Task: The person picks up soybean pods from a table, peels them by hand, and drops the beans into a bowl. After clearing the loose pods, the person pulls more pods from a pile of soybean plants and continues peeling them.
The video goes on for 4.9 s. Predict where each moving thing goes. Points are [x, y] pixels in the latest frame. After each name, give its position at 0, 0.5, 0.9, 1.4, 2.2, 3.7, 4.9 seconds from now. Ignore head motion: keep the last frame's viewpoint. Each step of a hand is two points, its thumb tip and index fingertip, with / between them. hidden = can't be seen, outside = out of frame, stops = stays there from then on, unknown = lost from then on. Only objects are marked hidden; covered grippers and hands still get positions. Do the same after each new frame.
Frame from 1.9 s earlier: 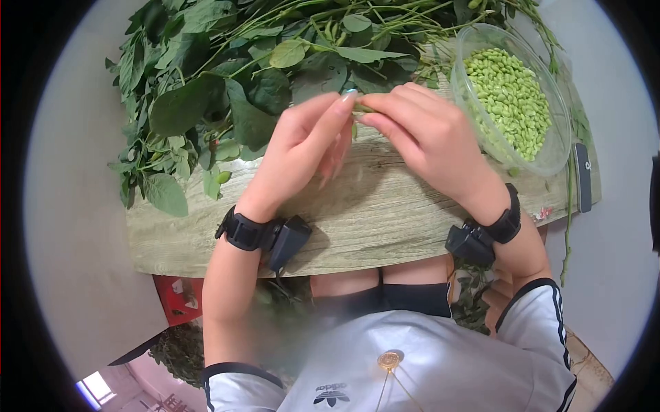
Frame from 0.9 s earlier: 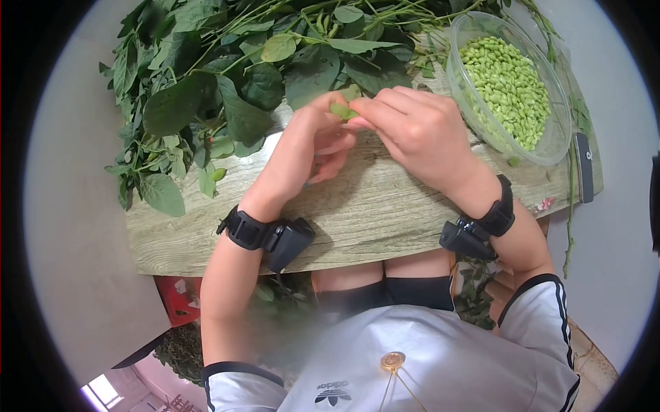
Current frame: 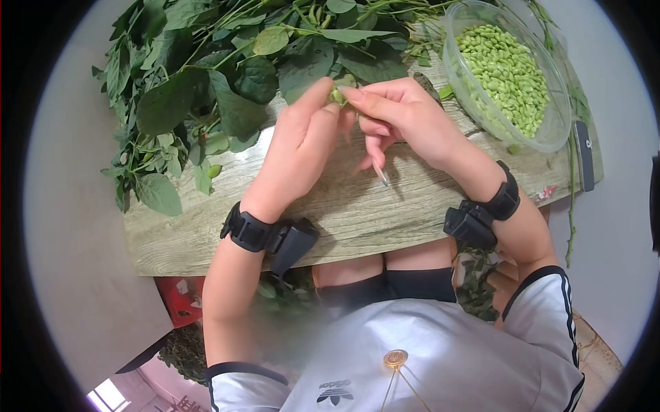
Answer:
green soybean pod: [338, 97] [353, 99] [351, 76] hidden hidden [337, 97] hidden
left hand: [329, 107]/[338, 115] [347, 94]/[354, 115] [349, 98]/[353, 117] [431, 29]/[420, 49] [603, 182]/[585, 162] [322, 89]/[355, 97] [186, 349]/[158, 324]
right hand: [351, 88]/[348, 128] [353, 80]/[355, 116] [363, 63]/[371, 105] [367, 68]/[364, 106] [343, 73]/[343, 103] [346, 107]/[332, 93] [355, 83]/[359, 63]

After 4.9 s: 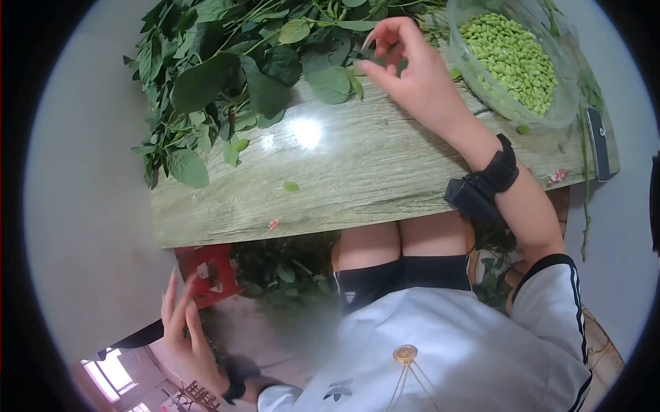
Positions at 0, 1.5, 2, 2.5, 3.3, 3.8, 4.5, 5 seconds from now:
green soybean pod: [356, 85] [348, 68] [360, 48] [346, 67] [350, 76] [349, 80] stops
left hand: [196, 306]/[173, 279] [324, 63]/[339, 96] [332, 63]/[349, 110] [331, 63]/[346, 87] [330, 72]/[355, 89] [337, 73]/[354, 90] [335, 74]/[353, 92] [339, 65]/[358, 90]
right hand: [365, 62]/[368, 45] [360, 75]/[369, 64] [363, 62]/[354, 50] [361, 78]/[364, 69] [368, 87]/[366, 80] [374, 91]/[363, 81] [367, 91]/[356, 79] [369, 92]/[359, 80]

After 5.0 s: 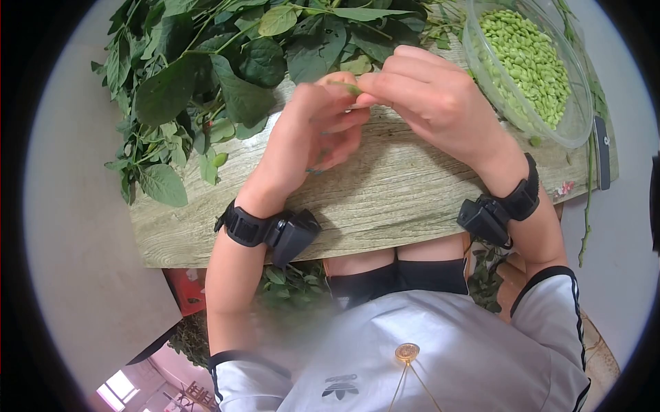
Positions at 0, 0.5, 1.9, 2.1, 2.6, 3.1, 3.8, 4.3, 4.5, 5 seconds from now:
green soybean pod: [349, 89] [353, 84] [429, 130] [488, 143] [585, 72] [568, 62] [578, 51] [577, 70] [574, 69] [572, 247]
left hand: [339, 68]/[360, 99] [340, 66]/[350, 108] [419, 107]/[411, 125] [494, 121]/[477, 139] [584, 74]/[553, 71] [558, 70]/[538, 61] [590, 70]/[562, 61] [566, 79]/[548, 73] [557, 73]/[539, 61] [507, 195]/[524, 156]
right hand: [376, 102]/[364, 87] [375, 93]/[364, 78] [450, 61]/[425, 54] [526, 78]/[506, 67] [611, 68]/[602, 65] [589, 58]/[582, 65] [581, 56]/[565, 66] [595, 51]/[580, 56] [595, 57]/[580, 65] [595, 245]/[588, 241]

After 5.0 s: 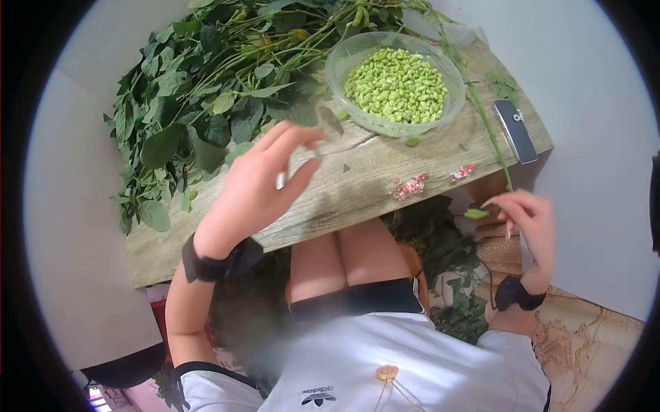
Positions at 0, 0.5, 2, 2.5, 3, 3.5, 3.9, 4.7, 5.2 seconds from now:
thin soybean stem with a few leaves: hidden hidden [205, 134] [160, 133] [114, 175] [83, 219] [172, 333] hidden hidden
leafy soybean branch: hidden hidden hidden hidden hidden hidden hidden [197, 132] [171, 193]
left hand: [315, 163]/[319, 138] [214, 174]/[221, 149] [194, 139]/[190, 134] [132, 133]/[127, 132] [82, 175]/[83, 179] [58, 208]/[59, 207] [162, 373]/[158, 373] [173, 172]/[164, 165] [135, 221]/[124, 219]
right hand: [503, 201]/[495, 202] [462, 193]/[460, 179] [245, 119]/[249, 91] [263, 126]/[267, 111] [291, 126]/[293, 112] [306, 138]/[307, 120] [335, 164]/[335, 147] [347, 185]/[344, 168] [340, 198]/[333, 182]

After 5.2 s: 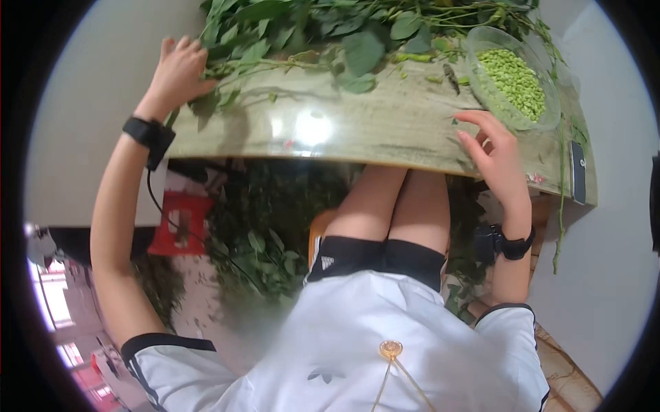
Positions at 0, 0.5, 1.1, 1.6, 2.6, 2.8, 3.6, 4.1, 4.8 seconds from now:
leafy soybean branch: [270, 64] [268, 88] [257, 32] [208, 44] [279, 25] [290, 28] [237, 64] [238, 23] [118, 175]
left hand: [209, 76]/[198, 68] [217, 91]/[219, 74] [199, 74]/[197, 66] [153, 5]/[160, 1] outside outside outside outside unknown
right hand: [461, 137]/[459, 122] [461, 158]/[458, 143] [477, 171]/[473, 156] [482, 176]/[481, 161] [324, 44]/[337, 44] [339, 49]/[351, 52] [264, 53]/[231, 35] [313, 56]/[310, 56] [383, 62]/[392, 49]

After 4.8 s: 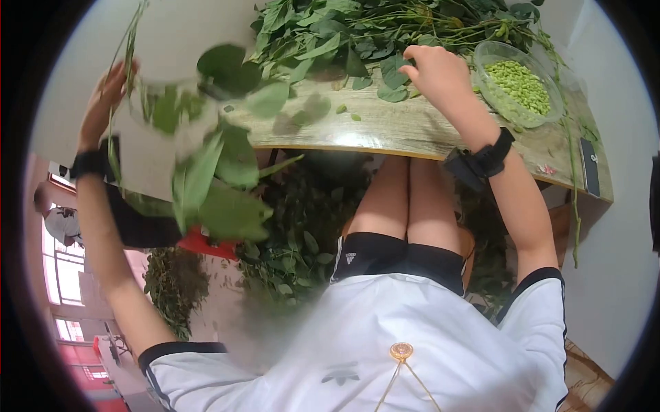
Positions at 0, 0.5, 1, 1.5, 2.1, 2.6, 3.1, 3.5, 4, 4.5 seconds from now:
leafy soybean branch: [180, 139] [198, 327] hidden hidden hidden hidden hidden hidden hidden hidden
long curved soybean stalk with pods: hidden hidden hidden hidden [520, 23] [522, 19] outside outside outside outside
left hand: [118, 77]/[132, 68] [155, 319]/[153, 323] [304, 67]/[311, 52] [436, 8]/[439, 2] [499, 22]/[494, 14] outside outside outside outside outside
right hand: [404, 69]/[411, 60] [392, 56]/[398, 51] [398, 93]/[395, 83] [454, 116]/[449, 101] [466, 113]/[461, 106] [465, 117]/[459, 110] [463, 114]/[459, 109] [459, 116]/[458, 111] [483, 59]/[483, 42] [387, 72]/[399, 52]

